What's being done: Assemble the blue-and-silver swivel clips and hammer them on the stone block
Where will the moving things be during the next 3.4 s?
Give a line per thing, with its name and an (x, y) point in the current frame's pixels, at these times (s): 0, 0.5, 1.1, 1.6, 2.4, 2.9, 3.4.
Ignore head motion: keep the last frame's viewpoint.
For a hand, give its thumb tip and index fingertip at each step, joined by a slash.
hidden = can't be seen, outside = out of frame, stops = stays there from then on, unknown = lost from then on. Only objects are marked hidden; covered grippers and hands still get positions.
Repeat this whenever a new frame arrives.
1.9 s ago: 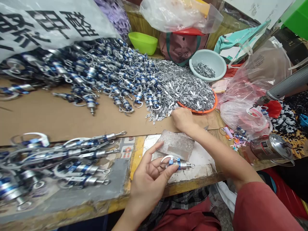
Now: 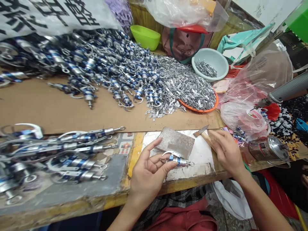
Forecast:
blue-and-silver swivel clip: (177, 160) (176, 160) (178, 161) (176, 161) (174, 162) (177, 168) (178, 148)
wooden-handled hammer: (218, 152) (220, 152) (221, 153) (222, 155) (227, 161) stops
left hand: (176, 159)/(160, 139) (177, 159)/(159, 139) (176, 162)/(172, 160) (173, 160)/(174, 159) (173, 163)/(177, 160) (170, 168)/(169, 165) (172, 152)/(174, 149)

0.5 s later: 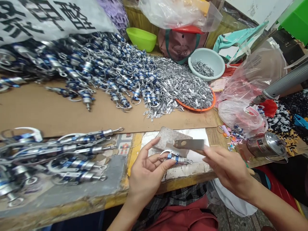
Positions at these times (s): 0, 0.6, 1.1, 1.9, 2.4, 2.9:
blue-and-silver swivel clip: (175, 158) (177, 159) (175, 159) (173, 161) (176, 166) (176, 147)
wooden-handled hammer: (218, 150) (220, 151) (221, 152) (224, 157) stops
left hand: (176, 158)/(158, 139) (175, 160)/(171, 158) (172, 158)/(172, 157) (172, 161)/(175, 158) (169, 166)/(168, 164) (170, 150)/(173, 147)

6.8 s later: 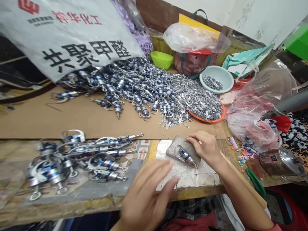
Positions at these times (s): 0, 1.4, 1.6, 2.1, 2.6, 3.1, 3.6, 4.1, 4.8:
blue-and-silver swivel clip: (185, 156) (176, 171) (177, 170) (180, 171) (182, 181) (186, 170) (185, 166) (184, 166) (182, 164)
right hand: (188, 139)/(186, 142) (183, 169)/(177, 172) (184, 171)/(177, 174) (192, 188)/(182, 184) (191, 187)/(184, 185) (194, 148)/(188, 148) (191, 130)/(186, 129) (188, 161)/(184, 164) (193, 172)/(188, 172)

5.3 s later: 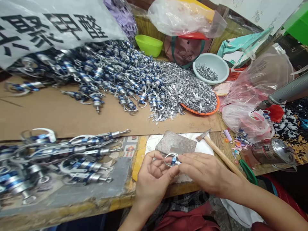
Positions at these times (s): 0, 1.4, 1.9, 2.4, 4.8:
left hand: (178, 165)/(161, 160) (91, 158)/(32, 154) unknown
right hand: (193, 168)/(182, 167) (217, 149)/(216, 141) (134, 187)/(117, 172) (89, 187)/(90, 135) (219, 147)/(221, 137)

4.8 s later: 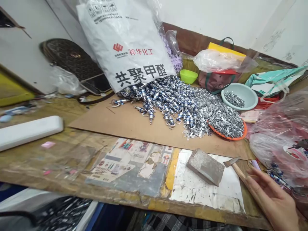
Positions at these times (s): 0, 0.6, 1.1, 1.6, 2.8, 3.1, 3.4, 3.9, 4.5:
blue-and-silver swivel clip: hidden hidden hidden hidden (205, 176) (205, 179) (205, 181) (206, 182) (208, 186)
large heap of swivel clips: (164, 98) (162, 98) (157, 104) (157, 107) (161, 110) stops
right hand: (246, 178)/(248, 167) (183, 111)/(183, 102) (166, 106)/(169, 96) (201, 130)/(197, 132) (213, 179)/(212, 175) (213, 182)/(216, 172) (214, 183)/(216, 179) (213, 195)/(206, 191) (214, 199)/(207, 189)

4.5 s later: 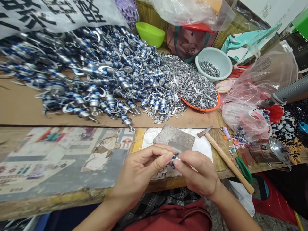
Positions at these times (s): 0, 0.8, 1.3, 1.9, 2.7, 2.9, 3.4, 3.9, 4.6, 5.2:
blue-and-silver swivel clip: (174, 160) (179, 160) (179, 160) (176, 156) (177, 156) (178, 156) (178, 156) (179, 158) (174, 152) (179, 156)
wooden-handled hammer: (225, 158) (225, 158) (225, 158) (225, 158) (222, 155) (231, 154) (221, 162) (228, 149) stops
left hand: (171, 154)/(174, 156) (179, 160)/(166, 145) (179, 160)/(162, 153) (174, 159)/(157, 150) (174, 160)/(157, 150) (174, 160)/(158, 151) (176, 158)/(158, 150) (174, 160)/(177, 156) (174, 156)/(176, 140) (172, 157)/(177, 156)
right hand: (182, 170)/(171, 165) (190, 124)/(185, 125) (188, 120)/(184, 117) (184, 153)/(179, 156) (212, 146)/(212, 139) (211, 151)/(207, 138) (207, 164)/(192, 148) (201, 124)/(198, 120) (181, 149)/(175, 154) (183, 161)/(177, 156)

